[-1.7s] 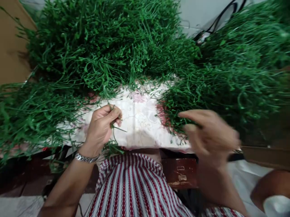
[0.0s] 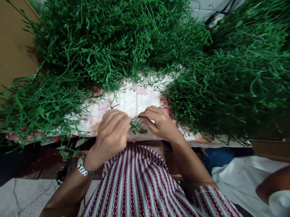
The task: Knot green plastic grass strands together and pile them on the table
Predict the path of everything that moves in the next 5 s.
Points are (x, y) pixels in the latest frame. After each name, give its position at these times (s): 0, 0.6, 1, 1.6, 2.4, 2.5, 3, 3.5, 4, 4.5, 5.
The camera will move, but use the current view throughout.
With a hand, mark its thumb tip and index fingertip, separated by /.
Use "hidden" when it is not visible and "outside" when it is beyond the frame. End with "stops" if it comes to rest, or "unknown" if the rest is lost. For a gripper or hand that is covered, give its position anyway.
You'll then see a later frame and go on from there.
branched green plastic grass sprig: (136, 125) (132, 122) (134, 123) (132, 129) (137, 133) (139, 135) (134, 132) (133, 135) (125, 138) (127, 129) (127, 134)
left hand: (125, 128)/(133, 122) (128, 124)/(129, 111) (128, 126)/(138, 121) (132, 127)/(135, 128) (132, 133)/(134, 140) (133, 135)/(132, 144) (133, 128)/(136, 132) (133, 129)/(134, 133) (130, 128)/(129, 133) (131, 121)/(131, 123) (131, 131)/(131, 127)
right hand: (142, 118)/(138, 119) (139, 124)/(136, 120) (139, 124)/(136, 122) (137, 126)/(136, 127) (135, 138)/(141, 139) (137, 143)/(145, 143) (138, 129)/(133, 124) (134, 134)/(136, 133) (141, 126)/(142, 129) (129, 128)/(130, 123) (132, 129)/(135, 132)

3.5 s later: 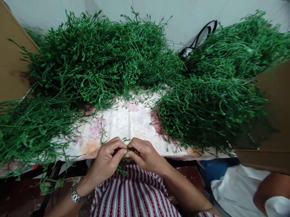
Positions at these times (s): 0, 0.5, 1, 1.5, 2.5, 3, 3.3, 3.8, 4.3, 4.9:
branched green plastic grass sprig: (125, 156) (115, 160) (118, 149) (118, 155) (113, 158) (116, 161) (121, 165) (114, 156) (115, 157) (116, 158)
left hand: (124, 148)/(125, 154) (121, 148)/(120, 153) (122, 141)/(122, 142) (122, 151)/(122, 147) (121, 147)/(121, 151) (119, 150)/(121, 155) (117, 160)/(116, 170) (122, 141)/(120, 143) (122, 143)/(121, 144) (120, 133)/(117, 139)
right hand: (125, 154)/(128, 153) (132, 145)/(133, 149) (120, 148)/(121, 142) (123, 149)/(126, 152) (124, 146)/(124, 146) (121, 153)/(124, 153) (125, 164)/(131, 166) (123, 144)/(121, 143) (119, 151)/(120, 151) (117, 153)/(118, 159)

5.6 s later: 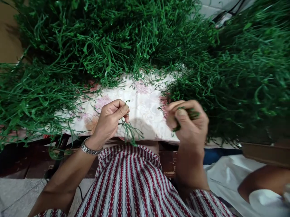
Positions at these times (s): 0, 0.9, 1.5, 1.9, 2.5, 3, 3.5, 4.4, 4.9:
branched green plastic grass sprig: (129, 125) (128, 124) (135, 120) (134, 120) (134, 128) (137, 134) (139, 157) (134, 160) (130, 119)
left hand: (131, 105)/(127, 111) (129, 102)/(127, 108) (132, 121)/(136, 120) (132, 121)/(131, 125) (132, 130)/(130, 136) (130, 133)/(131, 140) (126, 151)/(127, 162) (128, 154)/(121, 167) (131, 118)/(130, 123)

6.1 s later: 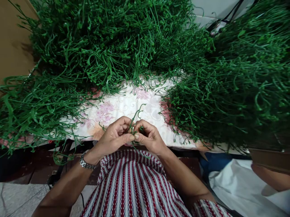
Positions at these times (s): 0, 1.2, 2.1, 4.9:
branched green plastic grass sprig: (133, 128) (132, 163) (133, 178) hidden
left hand: (135, 135)/(133, 128) (128, 167)/(115, 167) (128, 172)/(116, 177) (68, 118)/(62, 92)
right hand: (134, 135)/(136, 133) (139, 157)/(140, 158) (140, 180)/(151, 179) (202, 62)/(199, 51)

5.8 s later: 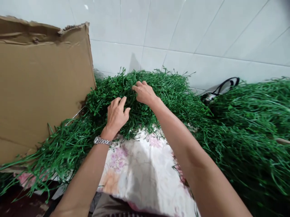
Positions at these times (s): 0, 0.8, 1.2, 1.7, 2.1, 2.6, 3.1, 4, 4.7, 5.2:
tangled bunch of green plastic grass strands: (137, 90) (147, 151) (153, 164) (151, 180) (150, 185) (156, 195) (161, 159) (202, 166) (195, 189) (191, 200)
left hand: (129, 108)/(127, 99) (128, 112)/(125, 103) (135, 159)/(138, 150) (128, 176)/(130, 178) (138, 193)/(140, 197) (151, 197)/(154, 197) (125, 176)/(130, 178) (141, 159)/(143, 151) (172, 197)/(185, 192) (170, 200)/(179, 203)
right hand: (139, 93)/(133, 90) (153, 166)/(152, 169) (154, 188)/(155, 182) (170, 187)/(167, 177) (151, 166)/(149, 160) (143, 164)/(132, 159) (170, 135)/(167, 135) (224, 181)/(219, 172) (201, 194)/(196, 189) (196, 206)/(192, 198)

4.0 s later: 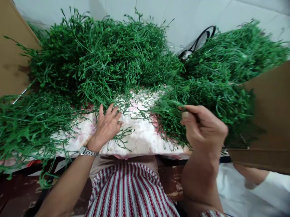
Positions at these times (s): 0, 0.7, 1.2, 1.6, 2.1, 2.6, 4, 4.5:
tangled bunch of green plastic grass strands: (169, 107) (160, 125) (157, 133) (162, 129) (148, 128) (145, 129) (144, 137) (145, 141)
left hand: (121, 120)/(123, 114) (143, 136)/(152, 130) (143, 140)/(149, 139) (128, 133)/(134, 129) (131, 129)/(138, 116) (129, 134)/(137, 128) (140, 135)/(142, 136) (141, 141)/(142, 137)
right hand: (185, 113)/(182, 108) (165, 127)/(163, 126) (161, 137)/(159, 133) (162, 132)/(160, 131) (157, 133)/(158, 130) (156, 129)/(154, 129) (146, 139)/(151, 141) (150, 143)/(148, 141)

